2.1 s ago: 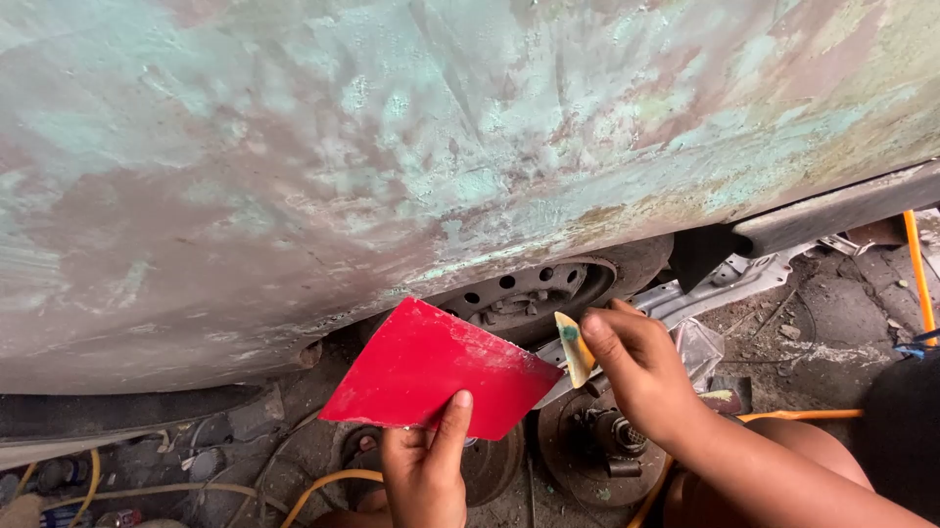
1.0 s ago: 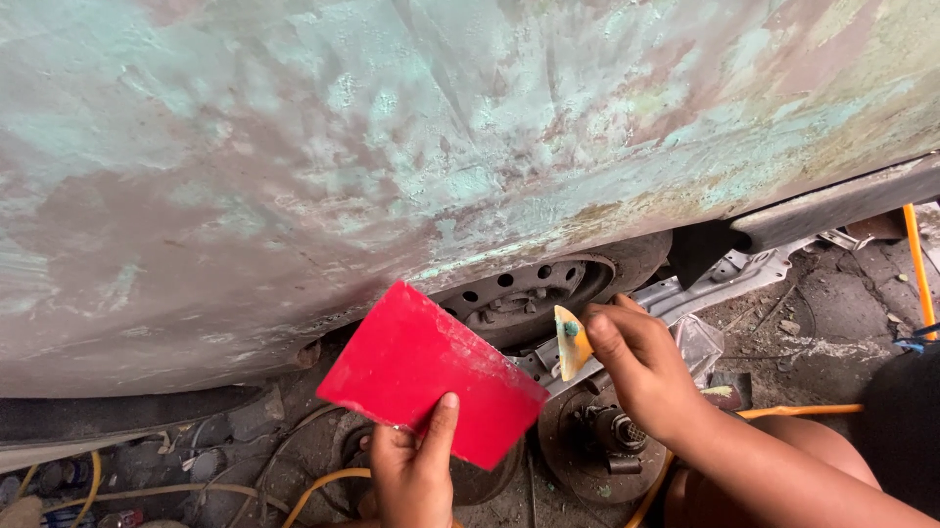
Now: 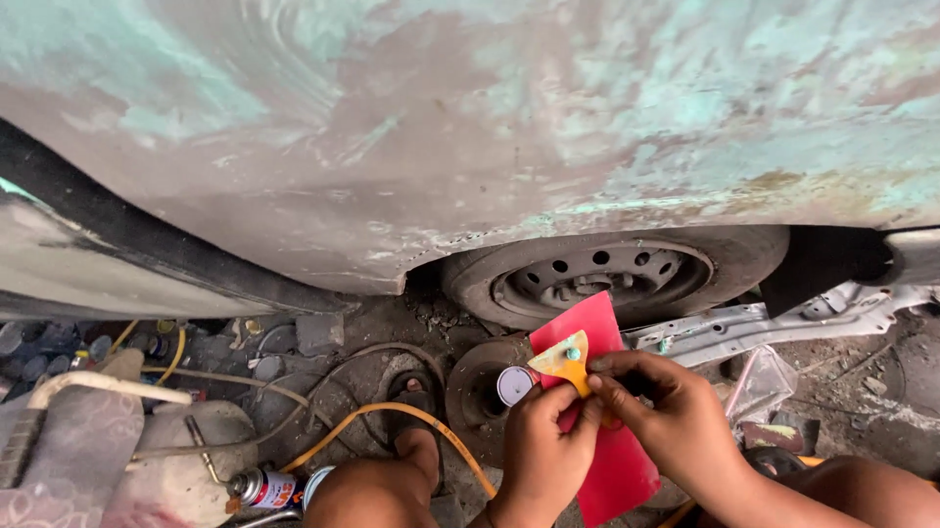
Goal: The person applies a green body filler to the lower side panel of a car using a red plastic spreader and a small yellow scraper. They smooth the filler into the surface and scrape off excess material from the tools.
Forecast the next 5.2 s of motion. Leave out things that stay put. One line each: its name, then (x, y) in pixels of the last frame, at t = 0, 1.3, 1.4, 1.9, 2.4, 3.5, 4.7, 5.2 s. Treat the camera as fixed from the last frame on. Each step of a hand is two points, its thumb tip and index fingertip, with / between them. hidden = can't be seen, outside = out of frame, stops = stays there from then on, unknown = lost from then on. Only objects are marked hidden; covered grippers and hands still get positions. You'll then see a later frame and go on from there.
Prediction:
red plastic spreader: (595, 408) (541, 423) (535, 420) (545, 414) (499, 453) (549, 418) (498, 393) (525, 392)
small yellow scraper: (568, 365) (532, 365) (529, 361) (534, 349) (521, 389) (564, 432) (514, 399) (542, 398)
left hand: (601, 398)/(601, 412) (548, 403)/(537, 427) (544, 399)/(538, 416) (551, 385)/(547, 401) (523, 432)/(512, 439) (547, 463)/(533, 471) (501, 441)/(494, 436) (524, 449)/(525, 439)
right hand: (597, 386)/(593, 368) (555, 357)/(553, 345) (556, 343)/(548, 332) (568, 337)/(565, 326) (648, 319)/(643, 307) (615, 445)/(612, 437) (822, 383)/(811, 374) outside

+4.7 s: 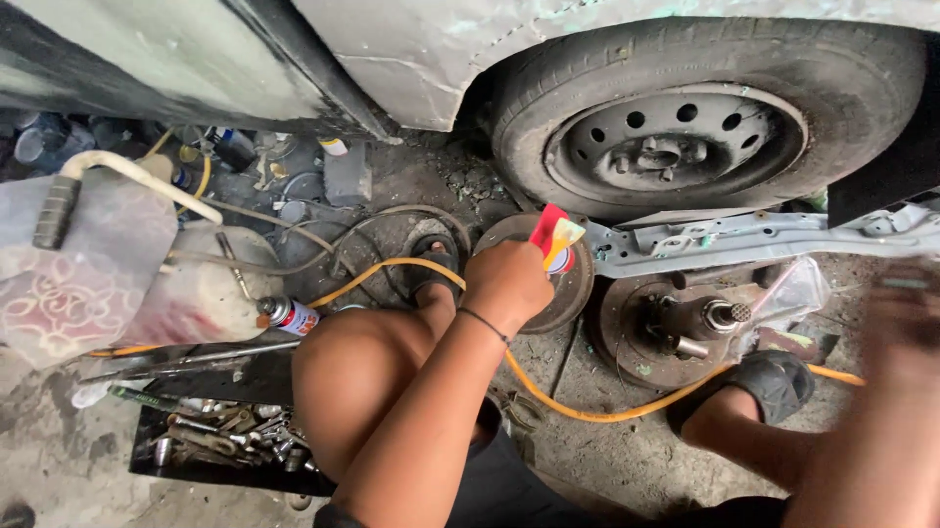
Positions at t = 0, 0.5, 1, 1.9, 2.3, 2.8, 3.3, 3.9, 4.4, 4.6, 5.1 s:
red plastic spreader: (545, 235) (575, 235) (638, 271) (666, 281) (612, 235) (609, 242) (631, 217) (664, 237) (681, 235) stops
small yellow scraper: (561, 242) (592, 242) (667, 218) (702, 286) (636, 230) (638, 230) (648, 228) (681, 253) (696, 253) (699, 250) (699, 246)
brake disc and hub assembly with splined axle stub: (679, 326) (679, 326) (679, 326) (679, 326) (679, 326) (679, 326) (679, 326) (685, 310) (694, 314) (698, 308) (681, 301)
left hand: (544, 278)/(532, 278) (565, 287)/(565, 283) (654, 259)/(645, 281) (702, 311)/(686, 287) (624, 262)/(604, 272) (615, 266)/(602, 267) (629, 260)/(617, 256) (656, 281)/(645, 280) (674, 279)/(658, 275) (676, 278)/(662, 275) (675, 270)/(664, 269)
right hand: (887, 266)/(876, 259) outside/(249, 482) unknown

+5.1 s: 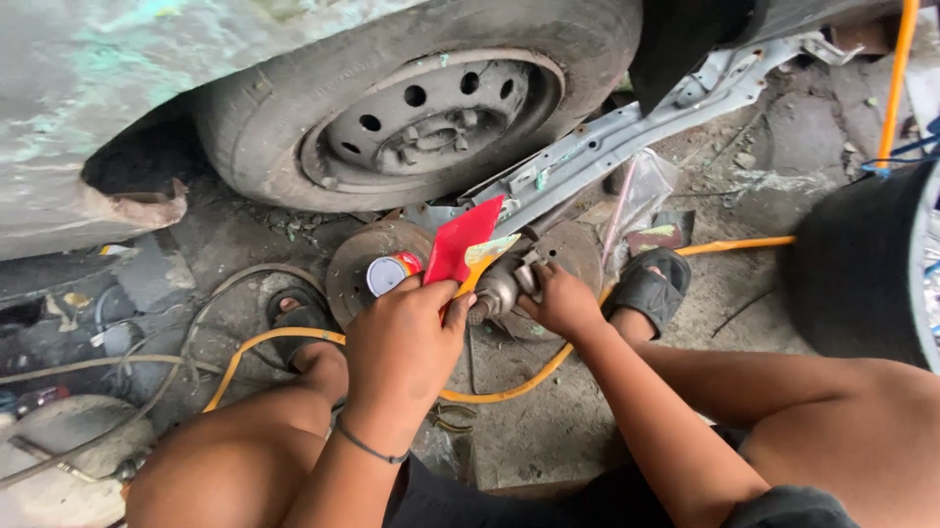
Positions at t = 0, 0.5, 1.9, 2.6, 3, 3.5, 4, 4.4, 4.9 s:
red plastic spreader: (460, 246) (465, 246) (472, 249) (478, 248) (478, 246) (479, 244) (466, 243) stops
small yellow scraper: (483, 260) (489, 261) (496, 264) (502, 264) (503, 261) (503, 263) (494, 260) stops
brake disc and hub assembly with splined axle stub: (526, 279) (539, 279) (542, 280) (540, 280) (539, 283) (541, 279) (543, 279) (547, 278) (550, 276)
right hand: (522, 302)/(536, 271) (565, 297)/(580, 292) (573, 303)/(585, 266) (571, 307)/(581, 274) (572, 291)/(578, 268) (570, 300)/(584, 280) (563, 306)/(586, 284) (568, 305)/(587, 272) (569, 304)/(587, 267)

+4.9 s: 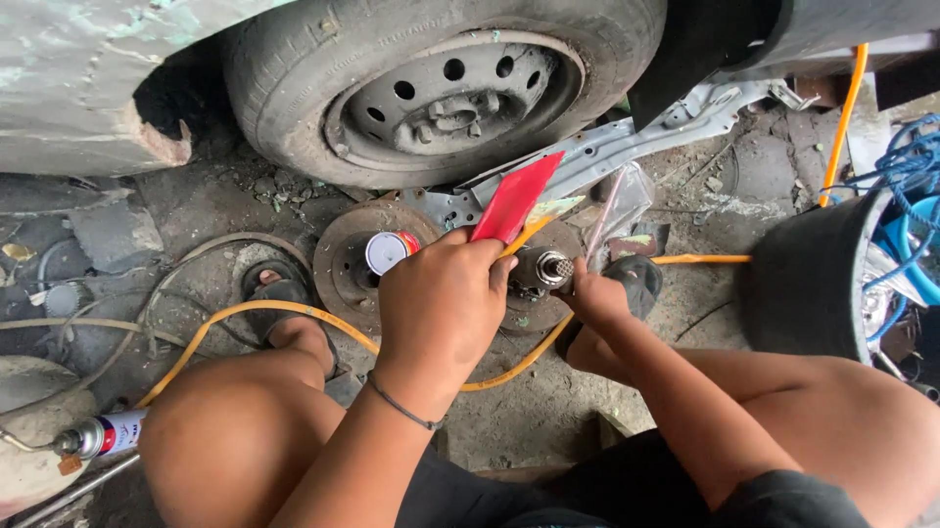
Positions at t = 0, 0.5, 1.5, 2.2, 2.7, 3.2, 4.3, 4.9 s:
red plastic spreader: (514, 202) (519, 202) (619, 213) (618, 215) (616, 217) (614, 217) (596, 204) (502, 282)
small yellow scraper: (539, 221) (539, 227) (625, 228) (623, 232) (621, 232) (617, 233) (596, 228) (521, 300)
brake disc and hub assembly with splined axle stub: (540, 273) (547, 273) (518, 273) (516, 272) (515, 273) (514, 272) (539, 274) (531, 276)
left hand: (502, 265)/(501, 270) (502, 269)/(501, 271) (602, 230)/(604, 231) (591, 237)/(594, 233) (591, 236)/(592, 232) (591, 239)/(592, 234) (569, 235)/(576, 226) (495, 326)/(495, 317)
right hand: (558, 300)/(576, 267) (558, 301)/(574, 269) (562, 297)/(573, 266) (562, 308)/(570, 293) (571, 296)/(575, 291) (560, 309)/(565, 306) (555, 290)/(570, 276) (568, 282)/(578, 258)

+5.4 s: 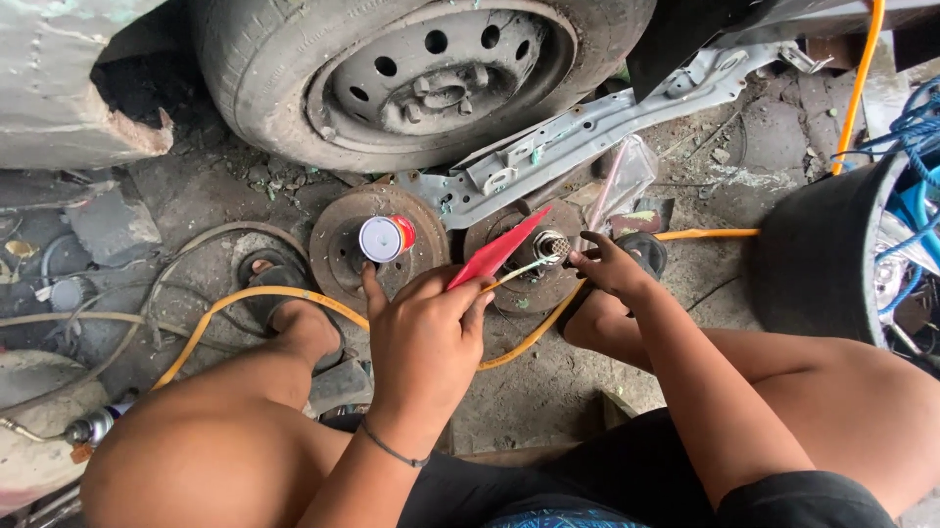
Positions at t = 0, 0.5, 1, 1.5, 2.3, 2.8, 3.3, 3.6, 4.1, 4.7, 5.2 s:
red plastic spreader: (496, 251) (502, 256) (496, 259) (498, 255) (501, 252) (497, 252) (502, 254) (503, 257) (499, 253) (477, 231) (419, 185)
small yellow scraper: (514, 274) (517, 279) (513, 281) (516, 277) (519, 273) (517, 271) (521, 274) (522, 276) (520, 273) (495, 242) (447, 186)
left hand: (486, 298)/(487, 290) (491, 300)/(491, 293) (484, 304)/(487, 289) (489, 299)/(493, 284) (490, 296)/(494, 280) (488, 295)/(492, 280) (492, 298)/(496, 282) (493, 297)/(495, 281) (487, 297)/(492, 281) (484, 277)/(477, 270) (445, 236)/(435, 266)
right hand: (565, 256)/(583, 240) (525, 298)/(533, 297) (518, 277)/(517, 287) (511, 281)/(516, 285) (517, 285)/(519, 288) (524, 284)/(520, 288) (523, 286)/(521, 286) (520, 288)/(520, 289) (521, 277)/(518, 282) (494, 291)/(488, 312) (529, 162)/(530, 190)

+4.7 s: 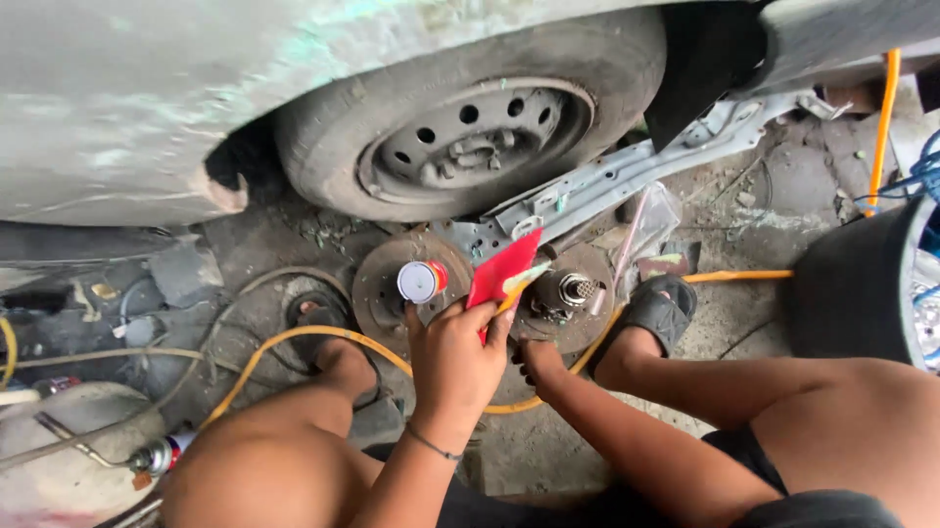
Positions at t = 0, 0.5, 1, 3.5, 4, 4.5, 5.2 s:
red plastic spreader: (502, 276) (450, 238) (454, 188) hidden hidden (494, 242) (504, 217)
small yellow scraper: (519, 286) (474, 238) (470, 201) (372, 94) (345, 71) (426, 73) (553, 135)
left hand: (509, 318)/(502, 312) (472, 281)/(464, 307) (476, 228)/(472, 240) unknown
right hand: (522, 332)/(516, 353) (545, 215)/(548, 239) (473, 223)/(485, 211) outside (395, 6)/outside outside (528, 126)/(541, 49)

